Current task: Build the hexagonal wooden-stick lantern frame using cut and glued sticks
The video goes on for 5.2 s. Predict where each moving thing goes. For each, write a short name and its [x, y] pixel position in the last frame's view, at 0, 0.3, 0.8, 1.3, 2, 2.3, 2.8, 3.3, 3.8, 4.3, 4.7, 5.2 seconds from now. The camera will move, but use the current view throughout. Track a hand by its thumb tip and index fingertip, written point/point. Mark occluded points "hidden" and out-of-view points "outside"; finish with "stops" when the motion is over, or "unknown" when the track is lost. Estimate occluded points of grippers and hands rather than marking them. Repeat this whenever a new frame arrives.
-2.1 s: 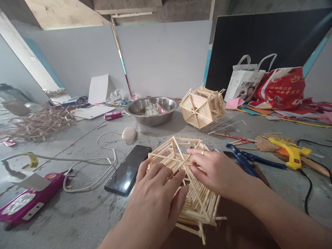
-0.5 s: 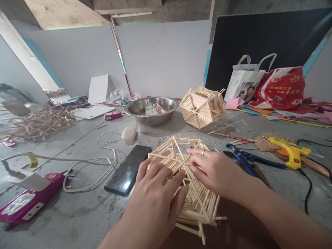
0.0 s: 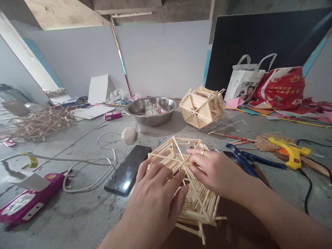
left hand: [183, 187]/[187, 181] [183, 187]/[187, 180] [184, 187]/[187, 180] [184, 187]/[187, 181] [185, 187]/[187, 182] [177, 183]/[181, 181] [164, 166]/[169, 180] [165, 169]/[171, 186] [141, 197]/[160, 178] [178, 183]/[166, 159] [182, 173]/[170, 160] [183, 175]/[173, 161]
right hand: [193, 164]/[194, 169] [193, 165]/[194, 170] [194, 165]/[194, 169] [193, 165]/[194, 169] [194, 165]/[194, 165] [196, 163]/[198, 164] [187, 175]/[197, 177] [189, 168]/[201, 174] [197, 165]/[198, 166] [198, 163]/[197, 166] [199, 167]/[197, 168] [198, 172]/[198, 170]

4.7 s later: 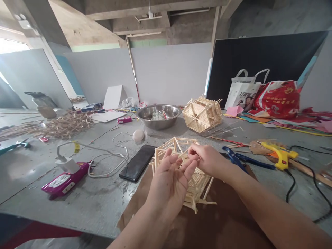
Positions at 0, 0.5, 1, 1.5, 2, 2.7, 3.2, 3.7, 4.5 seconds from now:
left hand: [180, 157]/[172, 151] [180, 158]/[174, 151] [181, 161]/[173, 152] [169, 185]/[169, 158] [175, 161]/[172, 163] [179, 160]/[170, 171] stops
right hand: [194, 159]/[193, 159] [194, 162]/[194, 161] [193, 159]/[193, 161] [191, 157]/[191, 159] [189, 158]/[191, 160] stops

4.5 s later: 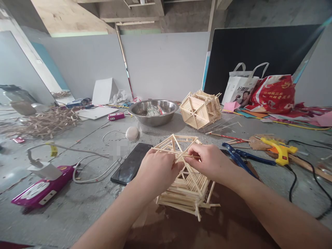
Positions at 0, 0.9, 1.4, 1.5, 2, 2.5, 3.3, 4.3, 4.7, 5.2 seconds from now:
left hand: [179, 161]/[169, 174] [180, 161]/[168, 174] [179, 161]/[169, 174] [179, 161]/[169, 175] [180, 162]/[168, 174] [179, 162]/[169, 175] [179, 161]/[169, 175] [167, 148]/[166, 152] [146, 135]/[147, 131] [129, 130]/[130, 125]
right hand: [187, 158]/[192, 160] [188, 158]/[191, 161] [187, 158]/[191, 160] [187, 158]/[191, 160] [187, 158]/[191, 160] [187, 158]/[191, 164] [187, 158]/[194, 167] [194, 153]/[191, 154] [206, 139]/[203, 139] [206, 138]/[204, 140]

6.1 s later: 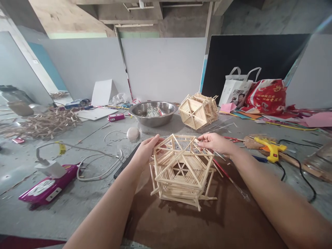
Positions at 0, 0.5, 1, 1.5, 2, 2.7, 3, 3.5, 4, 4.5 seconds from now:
hexagonal wooden-stick lantern frame: [182, 169] [189, 170] stops
left hand: [160, 136]/[164, 142] [168, 142]/[168, 146] [166, 141]/[165, 144] [187, 171]/[191, 150] [188, 172]/[192, 152] [188, 171]/[190, 152] [185, 168]/[188, 153] [185, 168]/[189, 153] [185, 169]/[188, 154] [185, 169]/[189, 156]
right hand: [196, 145]/[195, 143] [199, 140]/[198, 138] [200, 138]/[198, 137] [198, 150]/[186, 145] stops

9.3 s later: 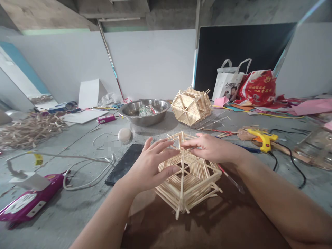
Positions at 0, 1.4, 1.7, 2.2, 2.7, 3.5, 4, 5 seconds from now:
hexagonal wooden-stick lantern frame: [184, 171] [184, 171] [182, 170] [181, 166] [178, 153] [178, 150] stops
short wooden stick piece: [212, 194] [212, 194] [212, 194] [212, 194] [212, 194] [212, 194] [205, 185] [206, 184]
left hand: [176, 169]/[181, 154] [146, 136]/[148, 136] [152, 135]/[160, 144] [149, 135]/[157, 143] [146, 136]/[153, 139] [139, 136]/[139, 134] [197, 190]/[202, 186] [211, 184]/[205, 190]
right hand: [193, 150]/[179, 146] [225, 158]/[221, 157] [218, 180]/[215, 172] [211, 170]/[212, 167] [204, 153]/[206, 150] [217, 166]/[217, 166] [208, 186]/[209, 190] [212, 189]/[200, 179]

